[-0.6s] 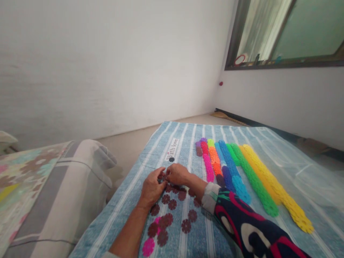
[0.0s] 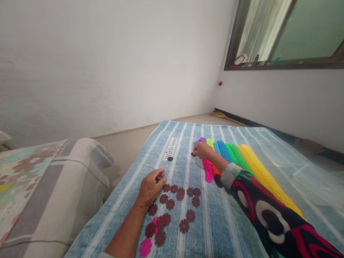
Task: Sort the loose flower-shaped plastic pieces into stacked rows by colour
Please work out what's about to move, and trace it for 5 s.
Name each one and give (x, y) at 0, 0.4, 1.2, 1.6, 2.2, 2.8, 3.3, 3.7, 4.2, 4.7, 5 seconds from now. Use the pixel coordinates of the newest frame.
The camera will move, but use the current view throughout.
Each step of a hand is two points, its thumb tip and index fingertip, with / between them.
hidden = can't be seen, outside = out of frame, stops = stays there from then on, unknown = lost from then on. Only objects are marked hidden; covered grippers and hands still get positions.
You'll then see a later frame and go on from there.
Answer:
brown flower-shaped plastic piece: hidden hidden (159, 187) (158, 185) (165, 182) (198, 153) (198, 153) (199, 154) (199, 154) hidden hidden
brown flower-shaped plastic piece: hidden hidden hidden hidden hidden hidden hidden (156, 189) (156, 187) (182, 161) (198, 154)
left hand: (164, 179)/(164, 172) (164, 179)/(165, 173) (163, 173)/(163, 172) (159, 169)/(160, 168) (163, 172)/(165, 170) (166, 173)/(166, 173) (167, 173)/(167, 173) (158, 167)/(163, 170) (147, 164)/(157, 166) (151, 164)/(158, 167) (155, 165)/(160, 168)
right hand: (192, 154)/(193, 151) (197, 154)/(198, 150) (180, 176)/(180, 174) (158, 187)/(160, 184) (167, 179)/(168, 179) (197, 153)/(198, 149) (197, 153)/(199, 149) (177, 172)/(179, 172) (156, 188)/(156, 185) (183, 162)/(183, 161) (197, 154)/(198, 150)

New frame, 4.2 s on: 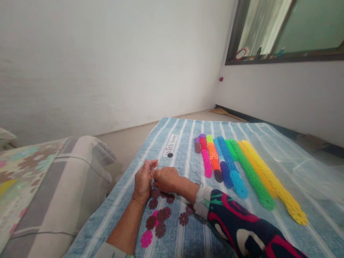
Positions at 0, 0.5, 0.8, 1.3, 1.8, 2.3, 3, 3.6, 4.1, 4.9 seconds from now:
brown flower-shaped plastic piece: (156, 183) (182, 158) (198, 150) (198, 151) (198, 150) (198, 150) (198, 150) (198, 150) hidden hidden
brown flower-shaped plastic piece: (169, 182) (169, 182) (169, 182) (169, 182) (169, 182) (169, 182) (170, 179) (191, 155) (198, 149) (198, 150)
left hand: (147, 160)/(156, 162) (150, 160)/(158, 163) (154, 161)/(159, 164) (155, 161)/(160, 164) (156, 162)/(161, 165) (168, 171)/(167, 169) (173, 182)/(173, 180) (190, 155)/(191, 156) (194, 150)/(197, 151) (193, 150)/(194, 148)
right hand: (156, 183)/(156, 181) (182, 158)/(183, 157) (197, 150)/(198, 146) (197, 151)/(198, 147) (190, 170)/(192, 170) (209, 207)/(209, 213) (209, 210)/(210, 214) stops

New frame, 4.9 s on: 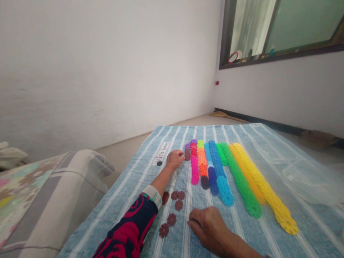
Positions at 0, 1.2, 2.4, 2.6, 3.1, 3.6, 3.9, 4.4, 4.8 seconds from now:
brown flower-shaped plastic piece: hidden (175, 167) (187, 157) (188, 159) (188, 159) (188, 159) (188, 159) hidden hidden
brown flower-shaped plastic piece: (164, 199) (164, 199) (164, 199) (164, 199) (164, 201) (164, 203) (170, 182) (187, 158) (187, 158)
left hand: (183, 158)/(184, 156) (172, 166)/(174, 166) (181, 157)/(185, 156) (174, 163)/(177, 164) (165, 199)/(165, 201) (163, 203)/(166, 196) (169, 183)/(170, 180) (183, 159)/(188, 159) (185, 159)/(188, 159)

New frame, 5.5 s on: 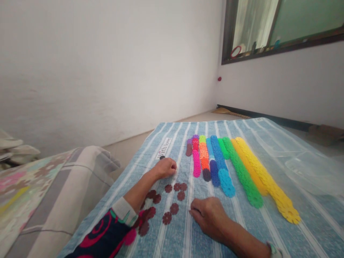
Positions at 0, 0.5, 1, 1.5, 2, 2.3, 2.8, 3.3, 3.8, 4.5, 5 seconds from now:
brown flower-shaped plastic piece: (168, 188) (168, 189) (178, 166) (188, 153) (189, 153) (189, 154) (189, 154) (189, 154) hidden hidden hidden
brown flower-shaped plastic piece: (177, 187) (177, 187) (177, 187) (177, 187) (177, 187) (177, 187) (177, 187) (177, 188) (185, 155) (189, 154) (189, 153)
left hand: (173, 172)/(175, 174) (168, 191)/(169, 190) (176, 166)/(176, 166) (184, 153)/(187, 153) (185, 154)/(188, 153) (182, 162)/(183, 163) (175, 188)/(177, 187) (174, 188)/(176, 186) (182, 155)/(184, 155) (186, 155)/(188, 155) (187, 156)/(187, 155)

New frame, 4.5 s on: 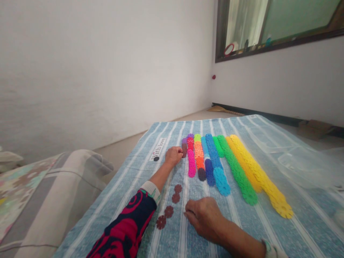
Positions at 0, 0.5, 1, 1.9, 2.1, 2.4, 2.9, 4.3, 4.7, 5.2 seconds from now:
brown flower-shaped plastic piece: (178, 188) (178, 188) (178, 188) (180, 168) (183, 155) stops
left hand: (181, 155)/(183, 155) (182, 156)/(182, 155) (177, 164)/(178, 166) (178, 169)/(178, 169) (179, 156)/(181, 157) (180, 155)/(183, 155) (178, 157)/(180, 154) (174, 200)/(175, 201) (172, 202)/(173, 203) (171, 202)/(174, 202)

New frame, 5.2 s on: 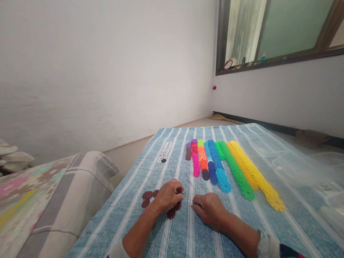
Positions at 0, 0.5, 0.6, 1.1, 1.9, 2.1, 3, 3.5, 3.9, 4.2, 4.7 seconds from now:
brown flower-shaped plastic piece: (179, 191) (179, 191) (179, 191) (179, 192) (179, 192) (179, 192) (183, 168) (188, 156) stops
left hand: (179, 197)/(181, 197) (179, 197)/(180, 197) (179, 197)/(180, 197) (179, 198)/(180, 197) (179, 197)/(180, 196) (179, 197)/(180, 196) (182, 169)/(185, 167) (185, 158)/(190, 159) (186, 158)/(189, 161) (186, 159)/(189, 161) (181, 160)/(185, 161)

